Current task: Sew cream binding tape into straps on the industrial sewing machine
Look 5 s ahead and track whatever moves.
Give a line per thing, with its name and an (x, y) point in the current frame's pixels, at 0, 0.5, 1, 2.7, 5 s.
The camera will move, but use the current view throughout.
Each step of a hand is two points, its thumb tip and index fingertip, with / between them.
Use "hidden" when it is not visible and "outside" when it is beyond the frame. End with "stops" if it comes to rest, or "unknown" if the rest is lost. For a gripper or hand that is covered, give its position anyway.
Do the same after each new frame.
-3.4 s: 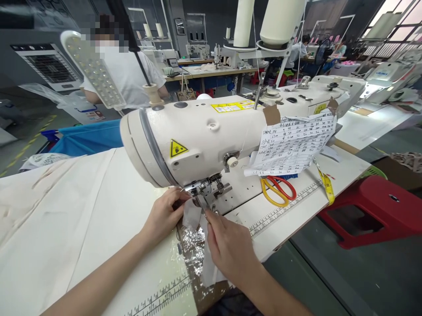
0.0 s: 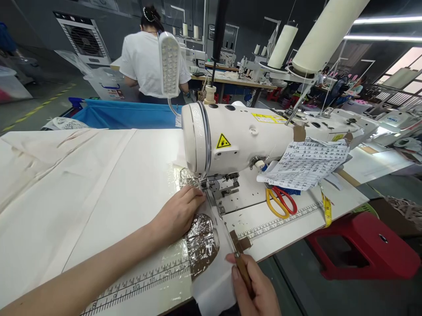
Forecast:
white fabric piece: (216, 268) (211, 263) (206, 249) (202, 226) (197, 218)
wooden-handled awl: hidden (231, 244) (224, 230) (222, 221) hidden
left hand: (195, 202)/(206, 198) (195, 204)/(206, 199) (195, 206)/(206, 202) (200, 194)/(199, 196) (190, 198)/(199, 194)

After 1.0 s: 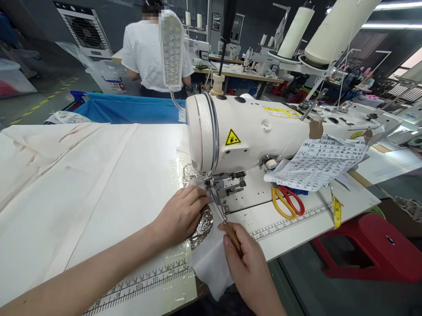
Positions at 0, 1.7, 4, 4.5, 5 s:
white fabric piece: (211, 250) (206, 226) (201, 217) (199, 223) (204, 220)
wooden-handled awl: (229, 231) (228, 221) hidden (219, 213) (218, 206)
left hand: (199, 205)/(211, 201) (204, 192)/(203, 194) (194, 196)/(203, 192) (198, 192)/(202, 194) (206, 190)/(203, 192)
right hand: (227, 237)/(217, 233) (223, 228)/(221, 212) unknown

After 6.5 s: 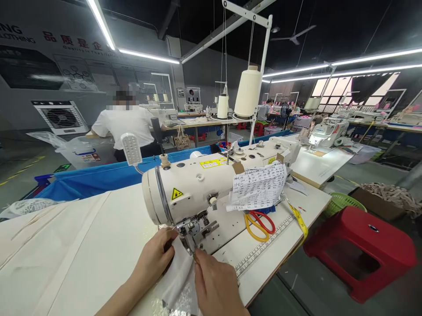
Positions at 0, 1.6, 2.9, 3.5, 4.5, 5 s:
white fabric piece: (177, 274) (188, 286) (191, 301) (193, 291) (186, 273) (171, 243)
wooden-handled awl: (192, 252) (202, 309) (205, 286) (201, 279) (199, 280) (227, 265)
left hand: (168, 246)/(178, 240) (176, 268)/(189, 250) (179, 269)/(190, 244) (182, 274)/(193, 251) (186, 268)/(191, 252) (187, 273)/(192, 252)
right hand: (199, 267)/(192, 255) outside/(203, 305) (215, 299)/(202, 295) (211, 292)/(199, 290) (205, 289)/(197, 294) (222, 268)/(219, 270)

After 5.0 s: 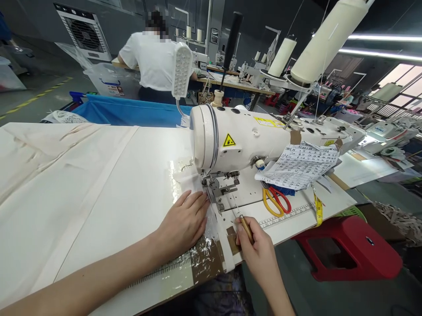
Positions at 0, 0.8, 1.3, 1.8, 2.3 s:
white fabric piece: (194, 189) (191, 184) (190, 177) (189, 170) (190, 170)
wooden-handled awl: (243, 223) (243, 224) (244, 225) (213, 225) (205, 212)
left hand: (206, 216)/(211, 203) (207, 217)/(211, 203) (207, 215)/(210, 200) (202, 206)/(208, 195) (199, 205)/(208, 194)
right hand: (239, 224)/(234, 224) (238, 225)/(234, 226) (242, 226)/(242, 211) (210, 224)/(201, 217) (207, 220)/(201, 212)

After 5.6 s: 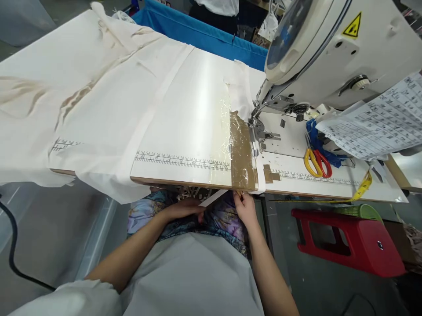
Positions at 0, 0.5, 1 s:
cream binding tape: (214, 198) (139, 243) (156, 205)
right hand: (229, 190)/(230, 192) (235, 186)/(238, 182) (235, 189)/(237, 184)

